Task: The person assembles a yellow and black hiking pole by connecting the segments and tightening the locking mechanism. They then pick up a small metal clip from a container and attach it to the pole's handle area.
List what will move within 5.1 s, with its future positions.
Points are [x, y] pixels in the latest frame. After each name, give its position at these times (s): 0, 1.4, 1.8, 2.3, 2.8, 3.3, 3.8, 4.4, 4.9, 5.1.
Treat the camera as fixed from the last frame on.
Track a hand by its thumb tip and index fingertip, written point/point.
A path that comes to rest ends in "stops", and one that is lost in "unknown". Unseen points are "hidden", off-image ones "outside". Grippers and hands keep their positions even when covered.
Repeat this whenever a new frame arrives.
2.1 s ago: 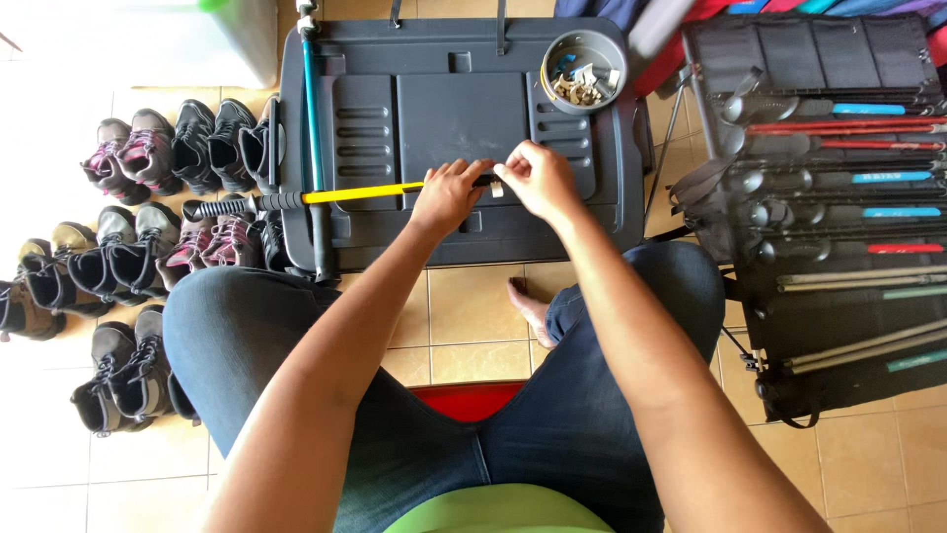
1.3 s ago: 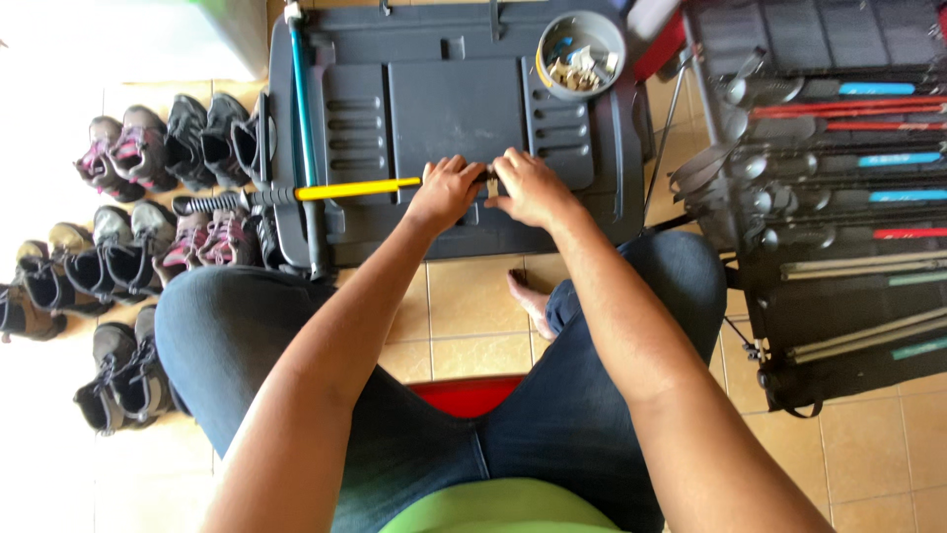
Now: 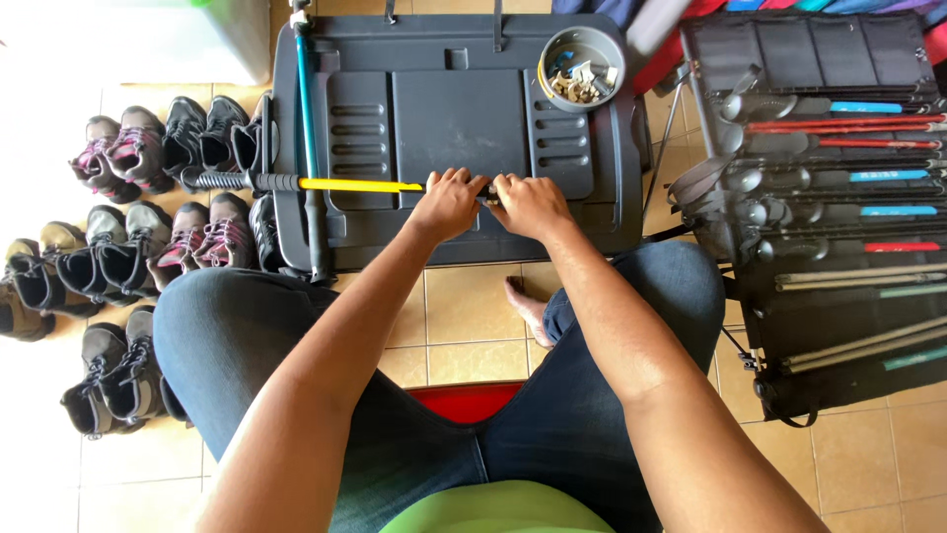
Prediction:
yellow and black hiking pole: [376, 187] [380, 188] [379, 187] [383, 188] [386, 183] [398, 182] [439, 165] [442, 132] [378, 118] [359, 115]
left hand: [478, 204]/[484, 182] [474, 210]/[469, 187] [475, 213]/[470, 183] [473, 209]/[467, 187] [441, 197]/[421, 187] [468, 178]/[456, 171] [447, 170]/[428, 169] [440, 144]/[443, 141] [386, 159]/[377, 126] [374, 159]/[361, 133]
right hand: [491, 209]/[503, 189] [494, 204]/[509, 200] [492, 203]/[509, 200] [486, 204]/[505, 194] [506, 198]/[520, 196] [522, 176]/[527, 160] [558, 152]/[562, 127] [444, 189]/[443, 170] [375, 211]/[378, 175] [364, 204]/[370, 170]

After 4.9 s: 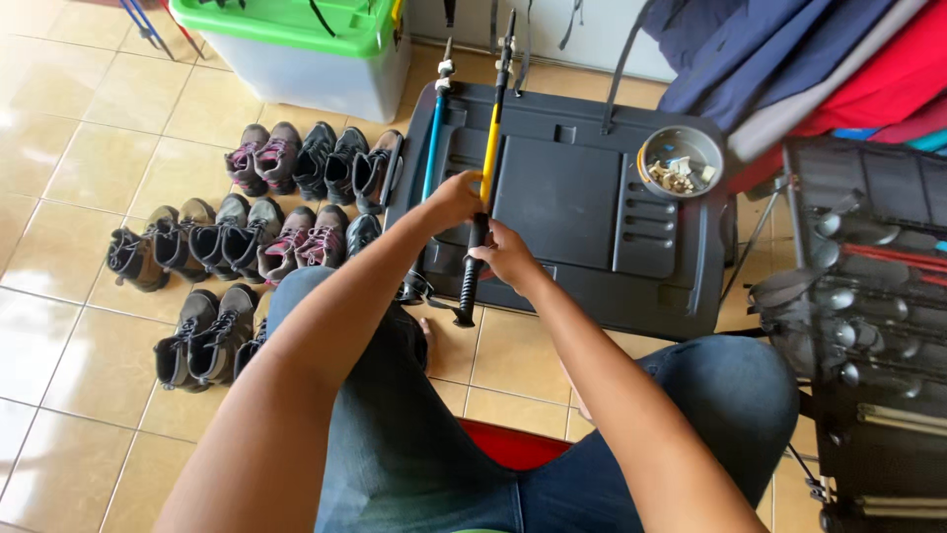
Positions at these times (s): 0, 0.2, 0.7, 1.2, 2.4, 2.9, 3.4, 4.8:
yellow and black hiking pole: [488, 172] [472, 166] [465, 170] [443, 156] [453, 171] stops
left hand: [484, 207]/[483, 178] [473, 205]/[467, 181] [476, 200]/[464, 182] [451, 183]/[440, 159] [461, 197]/[453, 181] [453, 199]/[446, 183] [452, 202]/[438, 188] [419, 195]/[417, 186]
right hand: [468, 249]/[476, 219] [459, 240]/[469, 213] [454, 232]/[469, 216] [460, 221]/[457, 221] [439, 227]/[444, 229] [443, 235]/[450, 230] [440, 244]/[446, 230] [432, 254]/[449, 225]

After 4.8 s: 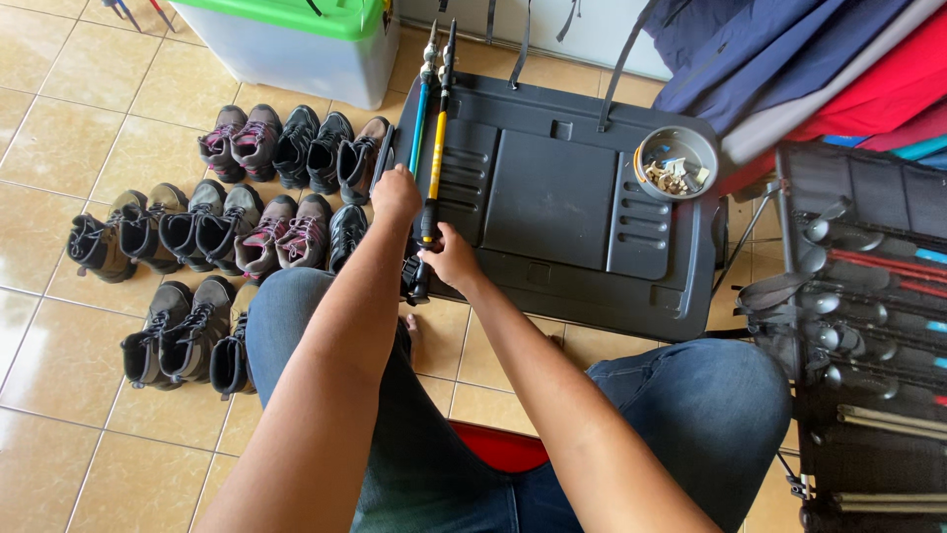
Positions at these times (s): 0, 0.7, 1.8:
left hand: [406, 191]/[404, 181] [415, 192]/[401, 173] [519, 251]/[527, 242]
right hand: [419, 252]/[437, 222] [415, 256]/[429, 227] [712, 195]/[721, 183]

